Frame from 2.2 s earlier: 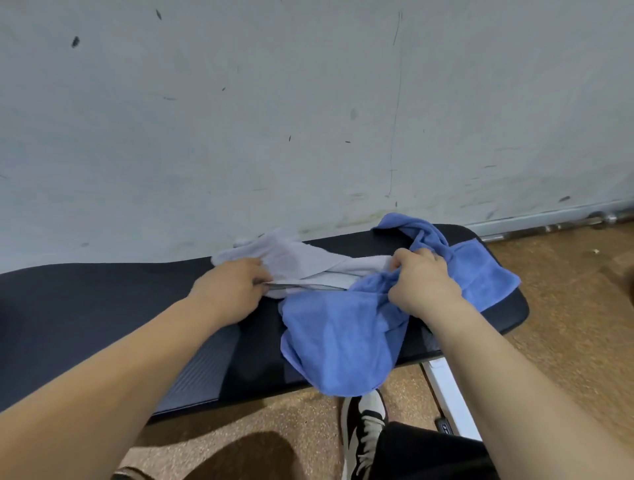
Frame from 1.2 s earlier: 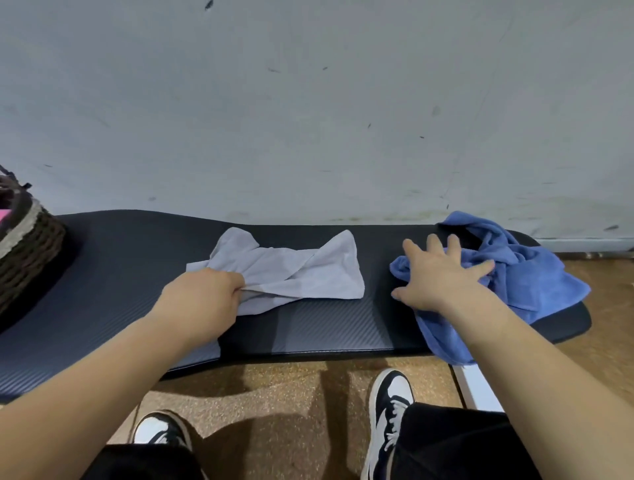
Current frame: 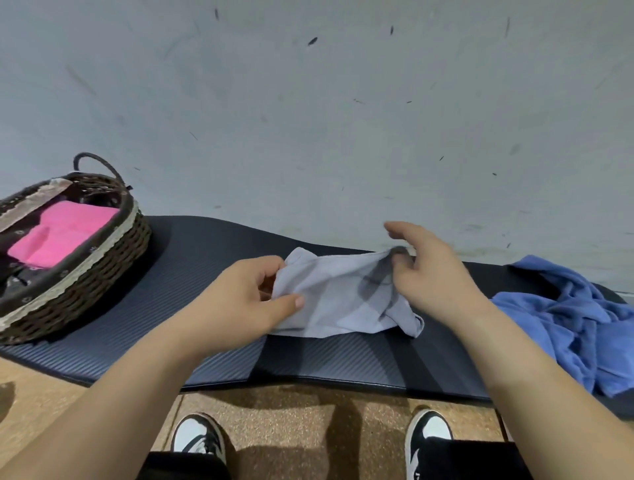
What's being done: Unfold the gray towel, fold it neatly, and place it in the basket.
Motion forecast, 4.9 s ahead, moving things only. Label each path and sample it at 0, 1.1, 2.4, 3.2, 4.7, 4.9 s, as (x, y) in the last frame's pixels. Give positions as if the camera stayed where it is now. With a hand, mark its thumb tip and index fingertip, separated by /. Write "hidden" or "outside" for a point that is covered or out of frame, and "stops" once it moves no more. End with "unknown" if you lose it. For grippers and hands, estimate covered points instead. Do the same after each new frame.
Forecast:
gray towel: (342, 294) (359, 321) (307, 324) (305, 321) (305, 309) (305, 305)
left hand: (299, 299)/(283, 302) (266, 335)/(239, 336) (233, 244)/(236, 223) (167, 267)/(175, 250) (257, 294)/(228, 248) (252, 288)/(228, 244)
right hand: (399, 254)/(386, 223) (527, 188)/(512, 218) (417, 240)/(427, 240) (284, 299)/(296, 283) (286, 320)/(307, 272) (299, 313)/(316, 270)

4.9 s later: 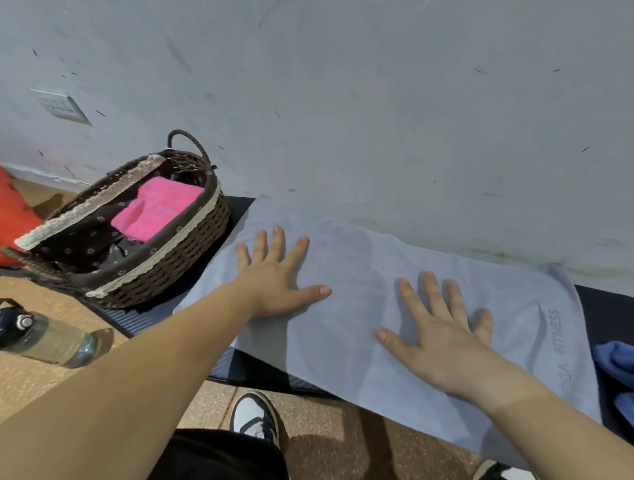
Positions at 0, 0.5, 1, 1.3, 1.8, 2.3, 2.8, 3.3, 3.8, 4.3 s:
gray towel: (386, 317) (380, 323) (391, 326) (394, 326) (381, 318) (385, 317) (415, 350) (354, 344) (339, 331) (377, 334)
left hand: (327, 288)/(305, 235) (419, 346)/(411, 284) (593, 468)/(561, 393) outside/(592, 455) (621, 442)/(600, 445) outside/(633, 444) (615, 429)/(599, 454) (290, 338)/(273, 356) (262, 333)/(234, 339) (287, 352)/(278, 345)
right hand: (380, 328)/(403, 278) (466, 349)/(487, 299) (612, 383)/(620, 340) (618, 360)/(600, 357) (576, 285)/(606, 307) (602, 255)/(606, 275) outside (371, 197)/(391, 199) (361, 235)/(363, 229) (434, 330)/(445, 288)

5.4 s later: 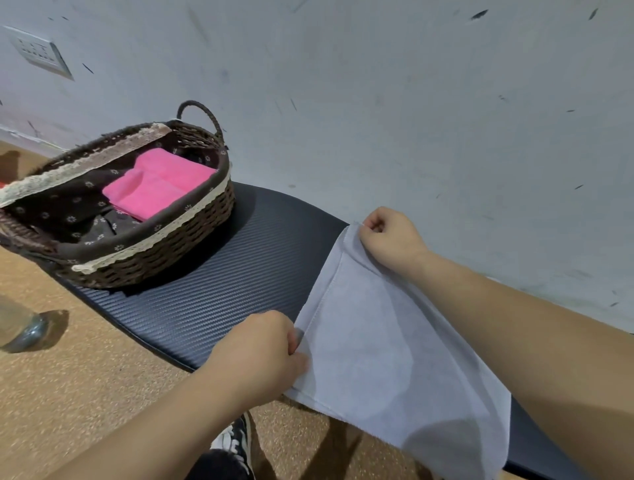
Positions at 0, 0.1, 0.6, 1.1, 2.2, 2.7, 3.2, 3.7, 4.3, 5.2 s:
gray towel: (391, 351) (391, 351) (378, 348) (390, 347) (380, 336) (431, 354) (445, 336) (462, 340) (480, 393) (440, 349)
left hand: (303, 351)/(281, 357) (304, 346)/(283, 356) (284, 335)/(271, 347) (310, 345)/(287, 349) (335, 347)/(322, 291) (411, 379)/(395, 309) (389, 430)/(425, 348) (407, 384)/(405, 384) (384, 390)/(395, 387) (365, 286)/(359, 287)
right hand: (367, 229)/(367, 233) (364, 230)/(366, 235) (356, 220)/(362, 226) (386, 246)/(398, 254) (413, 309)/(432, 275) (451, 371)/(459, 323) (449, 339)/(465, 300) (487, 433)/(497, 416) (599, 469)/(593, 474) (530, 318)/(536, 333)

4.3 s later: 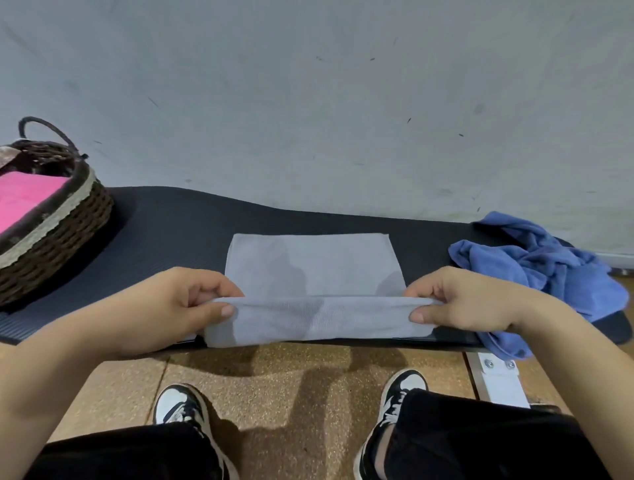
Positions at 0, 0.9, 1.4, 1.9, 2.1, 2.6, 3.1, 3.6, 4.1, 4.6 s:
gray towel: (315, 289) (313, 275) (311, 277) (305, 268) (291, 268) (353, 279) (353, 277) (346, 270) (348, 273) (338, 272)
left hand: (234, 307)/(245, 303) (240, 243)/(235, 245) (253, 261)/(238, 259) (245, 242)/(236, 256) (239, 224)/(231, 241) (365, 241)/(346, 249) (347, 258)/(340, 245) (337, 272)/(329, 246) (349, 283)/(337, 246) (320, 268)/(307, 243)
right hand: (410, 315)/(406, 319) (378, 231)/(385, 241) (325, 285)/(331, 243) (319, 283)/(329, 243) (315, 271)/(321, 235) (375, 239)/(371, 247) (376, 244)/(387, 255) (362, 252)/(379, 262) (355, 260)/(366, 232) (341, 292)/(345, 241)

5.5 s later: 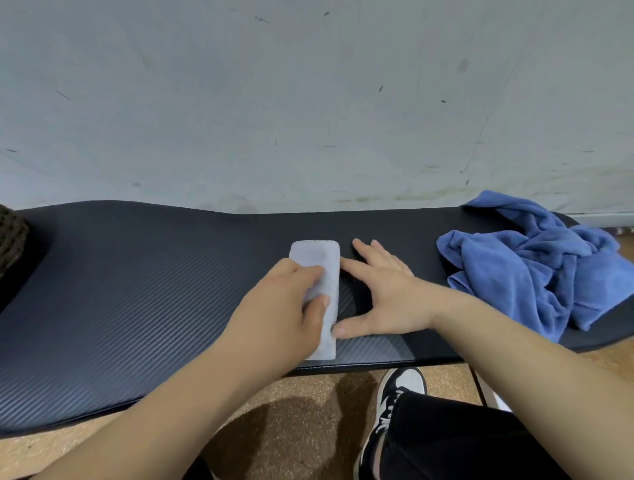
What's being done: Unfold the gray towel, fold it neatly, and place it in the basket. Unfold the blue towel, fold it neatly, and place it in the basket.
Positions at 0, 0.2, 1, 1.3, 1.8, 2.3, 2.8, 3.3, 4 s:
gray towel: (317, 295) (316, 295) (289, 295) (197, 290) (10, 254) outside outside outside outside
left hand: (325, 292)/(320, 284) (335, 306)/(312, 258) (257, 332)/(256, 283) (103, 340)/(86, 288) outside outside outside outside (267, 276)/(260, 259)
right hand: (333, 330)/(332, 255) (336, 268)/(331, 262) (307, 313)/(295, 272) (178, 346)/(190, 299) outside/(32, 267) outside outside outside (301, 248)/(312, 269)

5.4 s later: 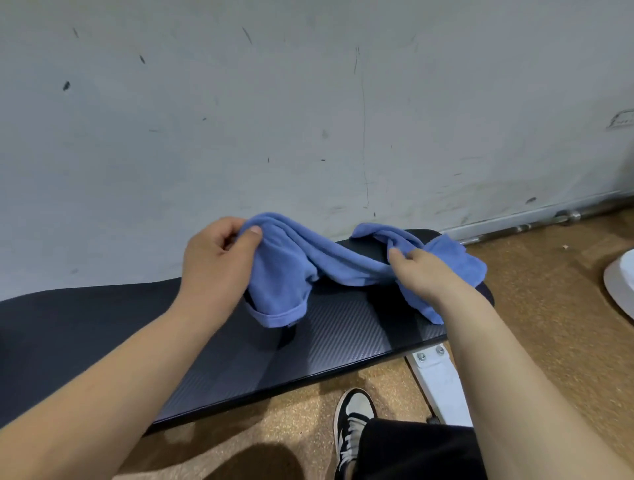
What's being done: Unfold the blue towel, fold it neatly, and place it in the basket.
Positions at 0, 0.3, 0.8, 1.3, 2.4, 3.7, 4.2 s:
blue towel: (302, 259) (223, 311) (162, 328) (82, 349) outside (166, 349) (135, 354)
left hand: (253, 231)/(261, 234) (183, 284)/(185, 294) (176, 385)/(175, 379) (110, 343)/(108, 348) outside (57, 373)/(54, 357) (67, 381)/(54, 343)
right hand: (395, 250)/(398, 268) (299, 301)/(307, 272) (205, 356)/(202, 343) (165, 318)/(184, 311) (269, 171)/(286, 194) (127, 367)/(148, 334) (117, 376)/(138, 321)

